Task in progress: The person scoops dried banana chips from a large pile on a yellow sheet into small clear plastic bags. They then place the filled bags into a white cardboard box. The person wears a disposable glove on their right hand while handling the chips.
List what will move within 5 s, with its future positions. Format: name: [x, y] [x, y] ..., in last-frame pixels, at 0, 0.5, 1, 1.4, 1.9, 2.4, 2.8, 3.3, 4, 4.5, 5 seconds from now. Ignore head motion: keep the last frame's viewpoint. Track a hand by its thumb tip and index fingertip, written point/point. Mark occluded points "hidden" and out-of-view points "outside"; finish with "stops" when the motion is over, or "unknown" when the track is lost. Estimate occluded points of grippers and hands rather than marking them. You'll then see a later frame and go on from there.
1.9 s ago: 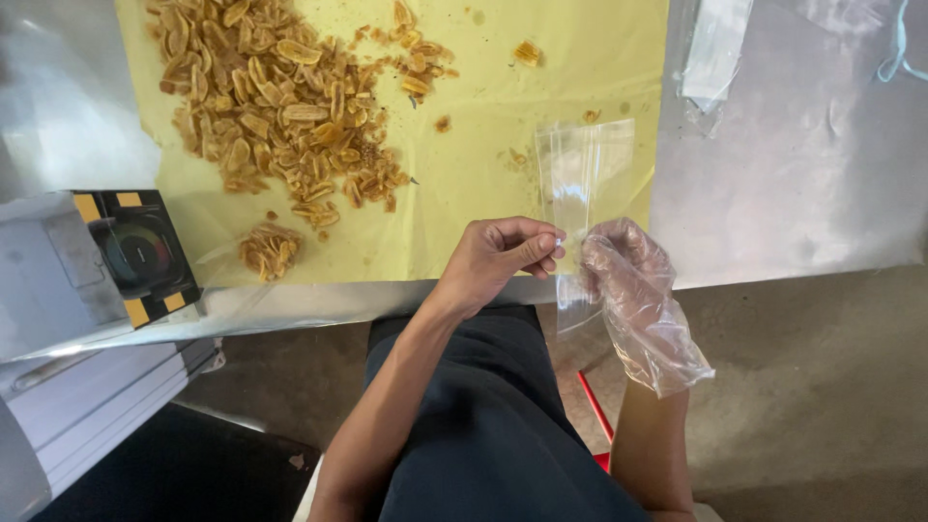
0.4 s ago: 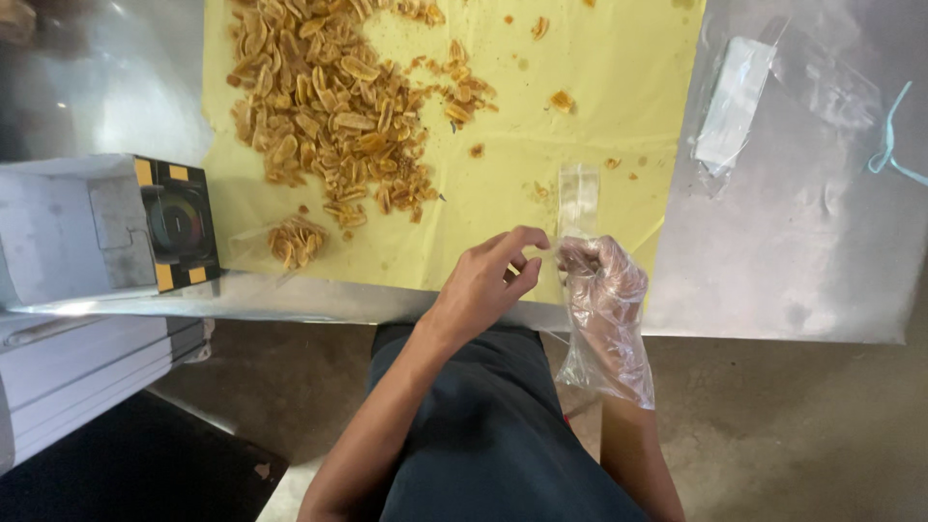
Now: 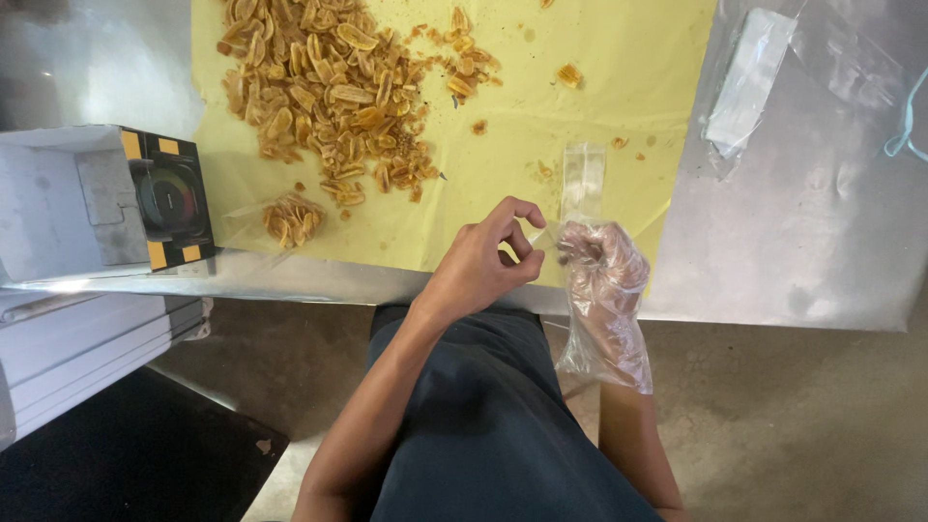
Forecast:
small clear plastic bag: [551, 268] [536, 260] [516, 226] [499, 190] [510, 184] [544, 175] [548, 183] [550, 180] [378, 203] [355, 179] [344, 127]
left hand: [539, 256]/[538, 223] [515, 234]/[532, 236] [488, 231]/[496, 182] [509, 241]/[523, 192] [491, 221]/[501, 185] [514, 245]/[538, 217] [523, 246]/[528, 227] [527, 250]/[532, 237] [357, 232]/[351, 201] [339, 220]/[334, 182] [337, 166]/[328, 127]
right hand: [571, 246]/[573, 237] [552, 240]/[557, 236] [547, 238]/[550, 226] [553, 215]/[534, 188] [532, 194]/[521, 172] [556, 188]/[572, 161] [538, 168]/[557, 139] [539, 151]/[549, 122] [428, 123]/[461, 83] [315, 107]/[336, 33] [427, 100]/[409, 71]

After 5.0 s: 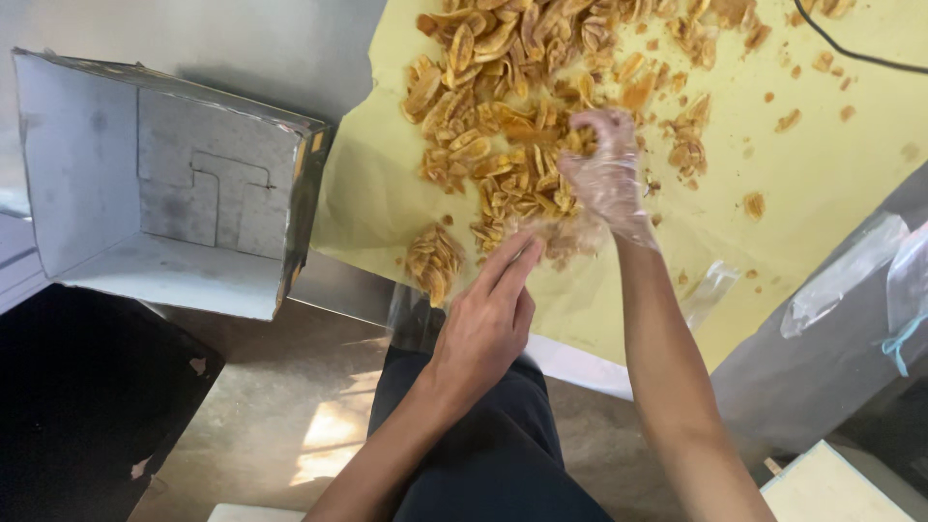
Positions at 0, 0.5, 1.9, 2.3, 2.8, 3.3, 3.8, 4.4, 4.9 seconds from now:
small clear plastic bag: [555, 254] [603, 242] [591, 241] [595, 233] [628, 233] [626, 250] [633, 250] [623, 319] [565, 331]
handful of banana chips: [584, 141] [728, 209] hidden hidden hidden hidden hidden hidden hidden
handful of banana chips: hidden hidden hidden [573, 67] [761, 215] [661, 253] hidden hidden hidden
left hand: [522, 290]/[534, 244] [577, 257]/[582, 208] [564, 287]/[575, 232] [564, 269]/[573, 210] [599, 267]/[605, 203] [602, 274]/[604, 212] [603, 278]/[616, 222] [587, 345]/[617, 297] [543, 356]/[562, 335]
right hand: [570, 156]/[576, 123] [741, 217]/[785, 193] unknown

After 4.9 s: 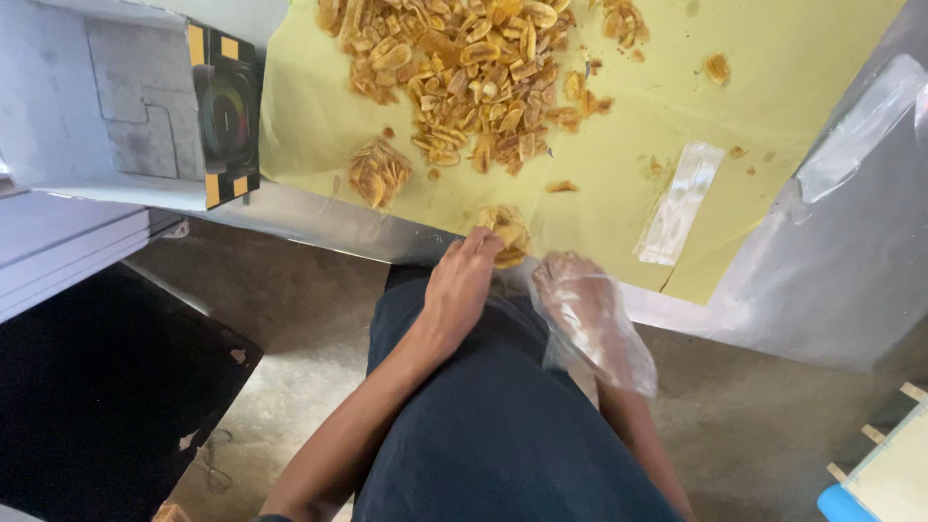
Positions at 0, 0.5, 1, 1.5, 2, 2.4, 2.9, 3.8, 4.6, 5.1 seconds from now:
small clear plastic bag: [505, 239] [496, 251] [286, 107] [301, 125] [269, 93] stops
small clear plastic bag: hidden hidden hidden hidden [652, 212] [620, 219] [632, 233] [668, 277] [634, 298] [663, 293]
left hand: [486, 266]/[501, 243] [478, 260]/[495, 228] [289, 169]/[267, 125] [316, 175]/[296, 142] [555, 214]/[563, 181] [591, 233]/[608, 189] [587, 234]/[584, 221] [626, 281]/[634, 272] [640, 241]/[637, 227] [651, 271]/[661, 253]
right hand: [538, 275]/[551, 278] [550, 264]/[565, 263] [660, 246]/[674, 249] [651, 224]/[666, 226] [638, 220]/[654, 215] [618, 252]/[626, 242] [626, 307]/[625, 297] [659, 267]/[661, 270] [633, 283]/[636, 274] [675, 263]/[682, 270]

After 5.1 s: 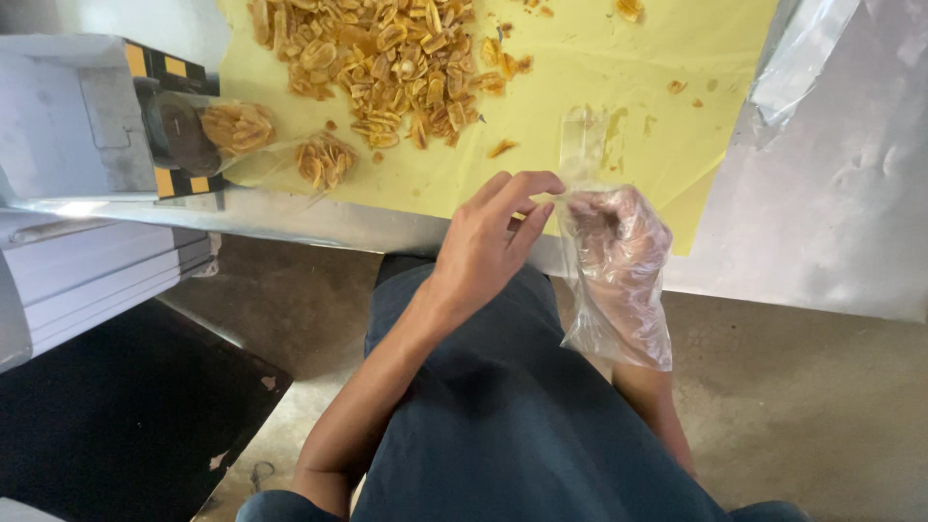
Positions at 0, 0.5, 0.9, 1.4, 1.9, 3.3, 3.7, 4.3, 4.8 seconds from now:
small clear plastic bag: [566, 232] [552, 213] [536, 202] [528, 183] [535, 153] [471, 197] [402, 148] [390, 14] [430, 11]
handful of banana chips: hidden hidden hidden hidden hidden hidden hidden [477, 26] outside
left hand: [546, 211]/[550, 191] [526, 189]/[520, 163] [521, 183]/[491, 161] [485, 191]/[504, 139] [523, 210]/[560, 167] [440, 194]/[443, 178] [387, 182]/[373, 145] [386, 62]/outside [420, 53]/outside
right hand: [571, 200]/[582, 207] [575, 206]/[560, 196] [568, 202]/[566, 194] [548, 188]/[561, 176] [522, 177]/[540, 138] [470, 206]/[468, 181] [423, 112]/outside [464, 45]/[460, 13] outside

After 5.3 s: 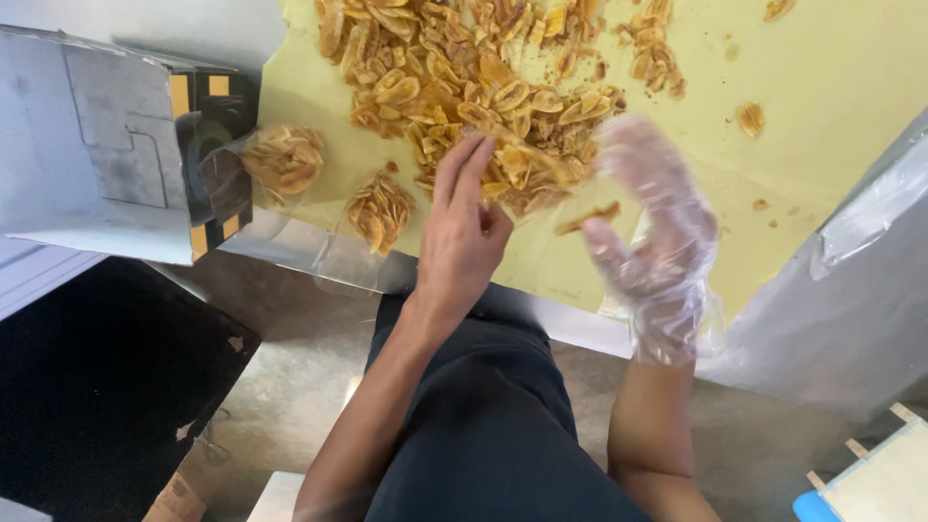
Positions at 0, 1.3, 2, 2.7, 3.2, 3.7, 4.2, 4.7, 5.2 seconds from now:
small clear plastic bag: [522, 174] [565, 196] [557, 204] [524, 326] [499, 320] [511, 336] [363, 363] [279, 273] [301, 256]
flat stack of clear plastic bags: [632, 271] [632, 271] [632, 271] [632, 271] [632, 271] [632, 271] [632, 271] [632, 271] [638, 246]
left hand: [490, 210]/[487, 140] [553, 237]/[559, 159] [542, 256]/[564, 188] [493, 381]/[509, 336] [473, 379]/[482, 359] [494, 378]/[514, 366] [338, 367]/[342, 339] [286, 320]/[259, 293] [490, 339]/[492, 317]
right hand: [571, 220]/[607, 163] [682, 217]/[757, 194] [605, 231]/[634, 222] [579, 356]/[591, 368] [522, 357]/[542, 354] [548, 357]/[557, 363] [581, 336]/[597, 325] [635, 308]/[658, 301] [601, 271]/[625, 276]

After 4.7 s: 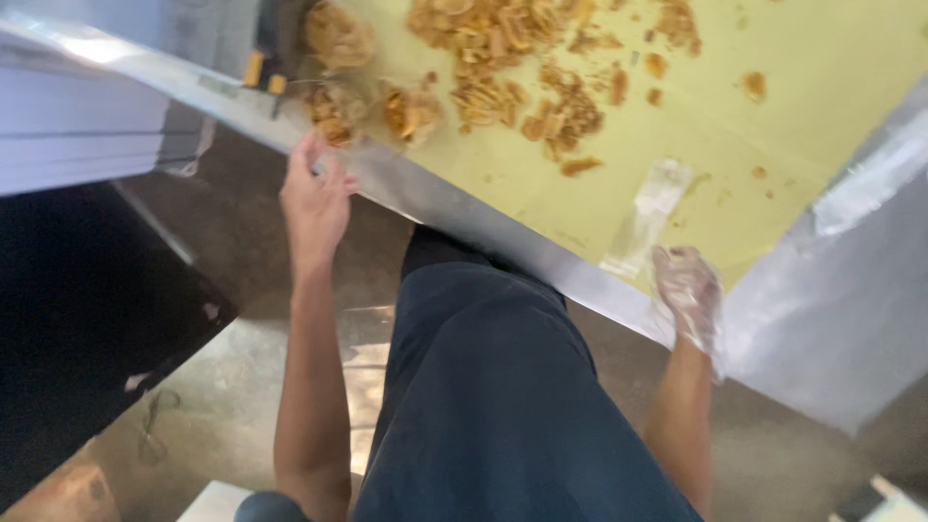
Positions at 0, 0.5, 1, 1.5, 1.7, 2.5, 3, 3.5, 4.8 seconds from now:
small clear plastic bag: [334, 113] [355, 100] stops
small clear plastic bag: hidden [650, 215] [651, 217] [649, 216] [659, 212] [706, 250] [720, 249] [705, 214] [677, 202]
flat stack of clear plastic bags: [648, 218] [655, 202] [664, 213] [679, 236] [696, 235] [826, 228] stops
left hand: [331, 155]/[310, 133] [521, 196]/[529, 162] [649, 227]/[635, 217] [660, 206]/[633, 213] [657, 196]/[654, 205] [674, 245]/[676, 247] [696, 249]/[695, 234] [651, 209]/[637, 179] [664, 206]/[649, 178]
right hand: [654, 248]/[676, 250] [618, 231]/[641, 242] [625, 242]/[640, 246] [681, 240]/[681, 239] [711, 243]/[726, 248] [709, 237]/[704, 253] [707, 234]/[705, 245] [650, 280]/[680, 235] [676, 272]/[672, 282]

